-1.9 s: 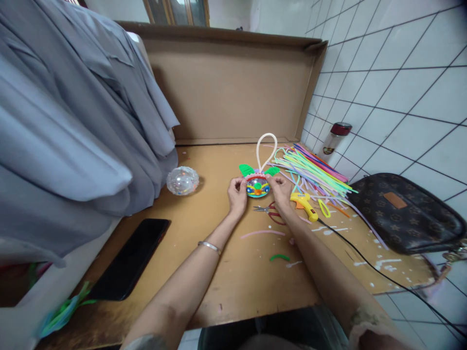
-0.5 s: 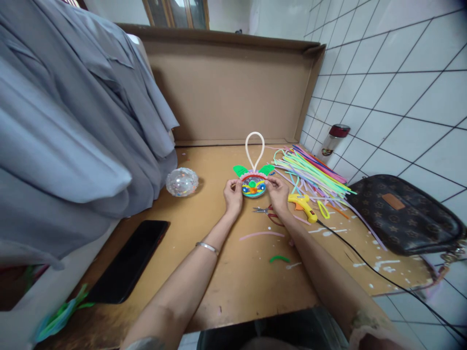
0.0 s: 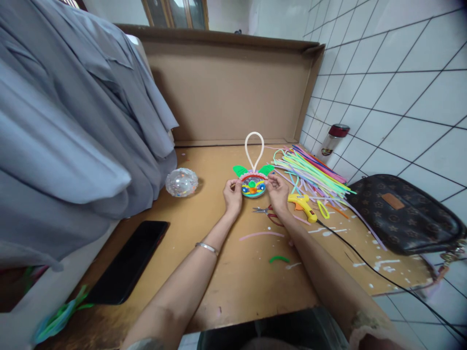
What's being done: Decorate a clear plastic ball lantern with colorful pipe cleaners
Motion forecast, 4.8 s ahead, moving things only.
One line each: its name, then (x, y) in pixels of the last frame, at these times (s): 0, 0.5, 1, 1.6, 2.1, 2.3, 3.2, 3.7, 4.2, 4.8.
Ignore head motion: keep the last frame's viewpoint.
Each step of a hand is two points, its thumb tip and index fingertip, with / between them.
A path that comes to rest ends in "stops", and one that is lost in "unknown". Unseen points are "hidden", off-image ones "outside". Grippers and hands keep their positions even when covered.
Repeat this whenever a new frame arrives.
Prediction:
left hand: (240, 180)/(239, 184) (241, 181)/(241, 184) (244, 181)/(243, 185) (243, 181)/(243, 185) (243, 182)/(243, 185) (243, 182)/(243, 185) (245, 181)/(245, 176) stops

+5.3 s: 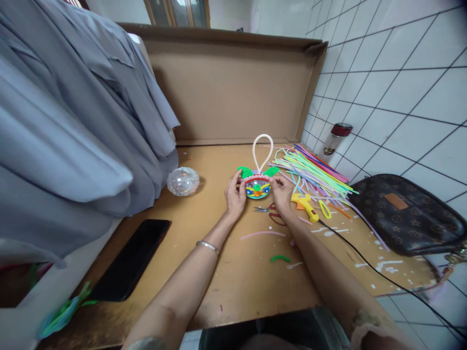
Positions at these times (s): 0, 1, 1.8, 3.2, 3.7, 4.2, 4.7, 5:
left hand: (244, 182)/(244, 171) (244, 183)/(249, 178) (244, 183)/(247, 180) (242, 182)/(243, 183) (242, 181)/(243, 182) (242, 181)/(243, 182) (243, 181)/(242, 181) (243, 182)/(244, 175)

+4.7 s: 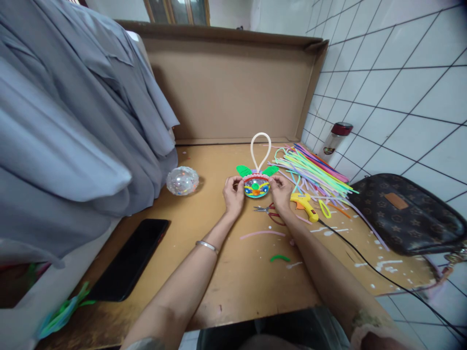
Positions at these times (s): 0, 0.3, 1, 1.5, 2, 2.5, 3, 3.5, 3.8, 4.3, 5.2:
right hand: (270, 178)/(269, 181) (270, 178)/(269, 181) (270, 178)/(268, 178) (270, 185)/(260, 174) (270, 185)/(259, 174) (269, 184)/(258, 175) (269, 182)/(265, 168) (268, 181)/(271, 168) (269, 179)/(267, 175) stops

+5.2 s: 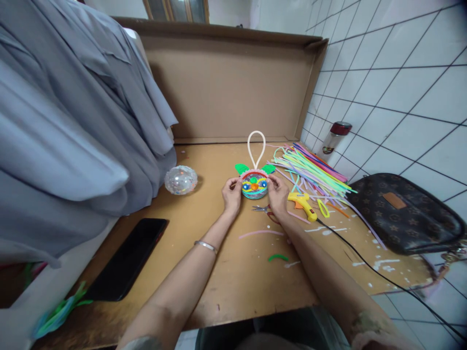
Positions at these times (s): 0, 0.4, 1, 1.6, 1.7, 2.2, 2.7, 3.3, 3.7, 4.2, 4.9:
left hand: (241, 179)/(241, 181) (242, 178)/(241, 181) (244, 181)/(244, 183) (244, 182)/(244, 184) (244, 182)/(244, 184) (247, 182)/(242, 181) (247, 187)/(243, 180) (251, 189)/(245, 175) (252, 189)/(246, 178) stops
right hand: (268, 179)/(267, 175) (269, 180)/(269, 175) (268, 179)/(269, 178) (267, 179)/(269, 178) (267, 180)/(269, 178) (268, 179)/(270, 178) (269, 178)/(271, 177) (270, 178)/(268, 180) (260, 179)/(265, 174) (257, 182)/(265, 174) (256, 182)/(264, 174)

